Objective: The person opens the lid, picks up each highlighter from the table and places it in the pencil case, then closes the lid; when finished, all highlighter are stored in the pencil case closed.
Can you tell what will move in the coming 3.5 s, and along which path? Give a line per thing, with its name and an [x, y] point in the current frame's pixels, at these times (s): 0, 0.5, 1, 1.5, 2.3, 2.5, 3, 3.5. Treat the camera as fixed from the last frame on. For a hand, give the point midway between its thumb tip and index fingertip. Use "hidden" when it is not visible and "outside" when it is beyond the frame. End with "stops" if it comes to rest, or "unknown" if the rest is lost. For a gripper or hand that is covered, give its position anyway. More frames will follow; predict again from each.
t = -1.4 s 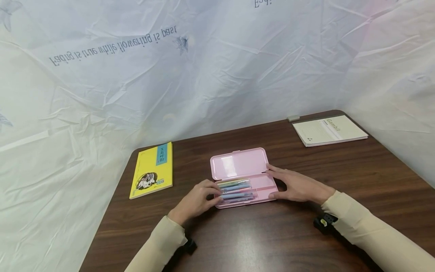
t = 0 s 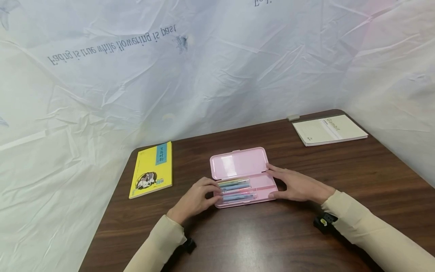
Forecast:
pink pencil case: [242, 177] [242, 177] [242, 177] [242, 176] [244, 189] stops
left hand: [222, 199] [215, 172] [215, 163] [214, 162] [226, 192] stops
right hand: [269, 184] [266, 167] [262, 154] [264, 152] [264, 182] stops

